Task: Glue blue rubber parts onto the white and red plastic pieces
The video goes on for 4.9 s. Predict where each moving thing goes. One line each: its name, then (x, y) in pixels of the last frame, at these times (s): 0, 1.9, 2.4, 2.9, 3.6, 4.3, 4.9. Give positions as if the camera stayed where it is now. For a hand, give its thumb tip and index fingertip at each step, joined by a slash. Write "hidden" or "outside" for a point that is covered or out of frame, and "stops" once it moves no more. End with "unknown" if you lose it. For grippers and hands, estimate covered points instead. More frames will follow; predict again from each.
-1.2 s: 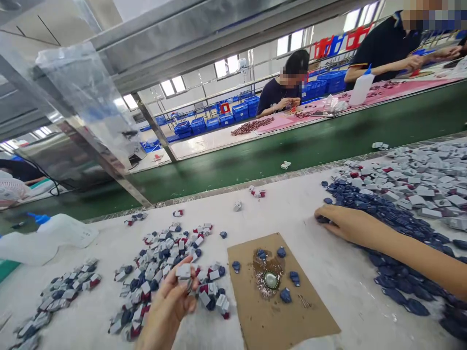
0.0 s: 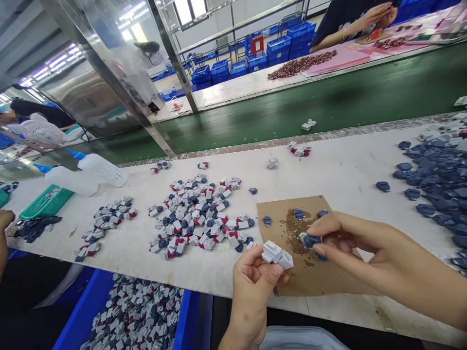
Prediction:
white and red plastic piece: (277, 255) hidden (250, 218) stops
white and red plastic piece: (309, 124) (309, 124) (309, 124) (275, 108) (240, 214) (283, 252) (288, 256)
blue rubber part: hidden hidden hidden hidden (312, 237) (314, 248) (308, 258)
left hand: (285, 262)/(274, 246) (240, 201)/(236, 175) (246, 133)/(243, 127) (243, 139)/(239, 136) (239, 215)/(233, 208) (293, 257)/(279, 245) (302, 263)/(283, 248)

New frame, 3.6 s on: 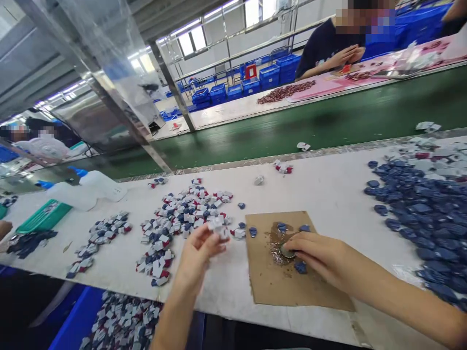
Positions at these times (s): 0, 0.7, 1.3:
white and red plastic piece: (218, 228) (258, 265) (262, 267)
blue rubber part: (290, 250) (286, 260) (282, 270)
left hand: (223, 229)/(220, 223) (268, 268)/(259, 257) (275, 274)/(261, 260)
right hand: (300, 249)/(285, 253) (283, 260)/(288, 260) (278, 273)/(285, 278)

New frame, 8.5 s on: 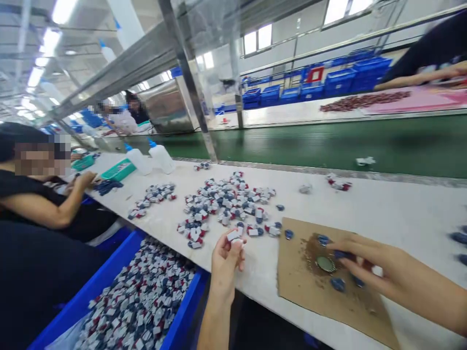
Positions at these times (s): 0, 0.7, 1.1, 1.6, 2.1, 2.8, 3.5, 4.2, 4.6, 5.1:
white and red plastic piece: (235, 237) (249, 253) (249, 250) (255, 253) (276, 256) (281, 250) (291, 264) (264, 251) hidden hidden
blue rubber part: (341, 255) (327, 263) (329, 263) (329, 258) (324, 257) (313, 255) (308, 265) (274, 253) hidden hidden
white and red plastic piece: (365, 161) (365, 161) (365, 161) (365, 161) (365, 161) (365, 161) (365, 161) (365, 161) (365, 161) (253, 144)
left hand: (246, 235)/(241, 228) (255, 249)/(255, 253) (251, 248)/(251, 250) (254, 245)/(265, 240) (275, 252)/(275, 245) (286, 257)/(270, 253) (299, 272)/(293, 260) (268, 256)/(268, 248) (246, 212)/(242, 195) (253, 146)/(249, 145)
right hand: (341, 255)/(325, 251) (330, 263)/(322, 262) (332, 264)/(325, 264) (331, 259)/(321, 257) unknown

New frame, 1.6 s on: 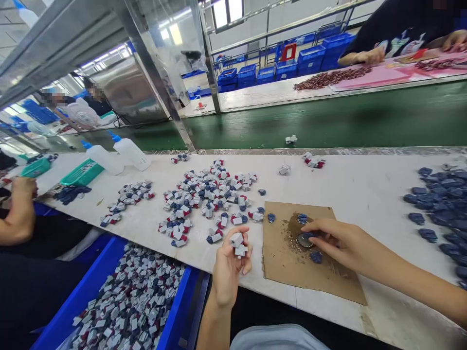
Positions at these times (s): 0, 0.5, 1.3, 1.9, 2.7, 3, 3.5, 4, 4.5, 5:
white and red plastic piece: (239, 245) (260, 244) (264, 238) (274, 250) (248, 240) hidden hidden hidden hidden hidden
blue rubber part: (309, 235) (304, 237) (294, 239) (290, 250) (258, 241) hidden hidden hidden hidden hidden
white and red plastic piece: (291, 140) (291, 140) (291, 140) (291, 140) (291, 140) (291, 140) (234, 126) (261, 203) (267, 232) (261, 232)
blue rubber part: hidden hidden hidden hidden hidden hidden hidden hidden (374, 214) (338, 230)
left hand: (237, 238)/(248, 230) (258, 241)/(258, 233) (268, 245)/(254, 242) (282, 258)/(275, 246) (253, 245)/(253, 236) (229, 203)/(223, 186) (232, 132)/(228, 131) (249, 201)/(244, 204) (264, 233)/(254, 227) (267, 238)/(260, 228)

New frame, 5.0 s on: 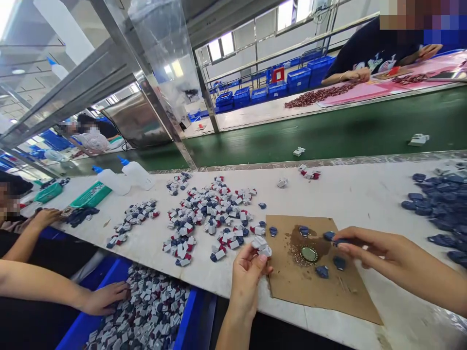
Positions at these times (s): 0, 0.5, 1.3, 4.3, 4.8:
white and red plastic piece: (261, 247) (263, 248) (273, 257) hidden hidden
blue rubber part: (339, 242) (308, 248) (289, 250) hidden hidden
white and red plastic piece: (298, 152) (298, 152) (298, 152) (220, 158) (212, 170)
left hand: (269, 253)/(262, 243) (272, 256)/(264, 251) (281, 263)/(273, 261) (228, 151)/(224, 149) (226, 165)/(220, 167)
right hand: (340, 246)/(332, 248) (308, 249)/(325, 258) (284, 246)/(296, 254) unknown

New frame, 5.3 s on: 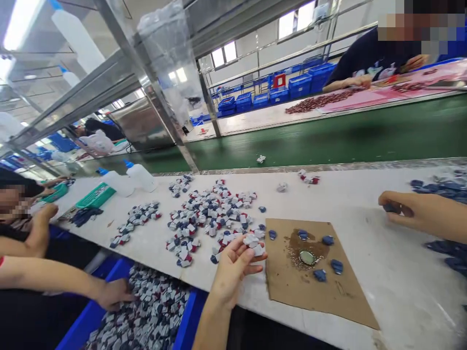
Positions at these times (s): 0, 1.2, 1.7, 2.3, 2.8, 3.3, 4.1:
white and red plastic piece: (253, 243) (248, 260) (242, 273) (248, 264) (260, 272) (265, 282) hidden
blue rubber part: (392, 207) (309, 247) (308, 249) (300, 247) (277, 265) (279, 282) hidden
left hand: (257, 248)/(254, 239) (248, 265)/(243, 249) (253, 273)/(251, 263) (259, 267)/(244, 252) (269, 276)/(257, 263) (276, 288)/(266, 270) (182, 195)/(185, 190)
right hand: (385, 212)/(382, 210) (305, 245)/(302, 245) (305, 250)/(306, 253) (297, 249)/(297, 251) (272, 271)/(278, 277) (273, 283)/(281, 294) unknown

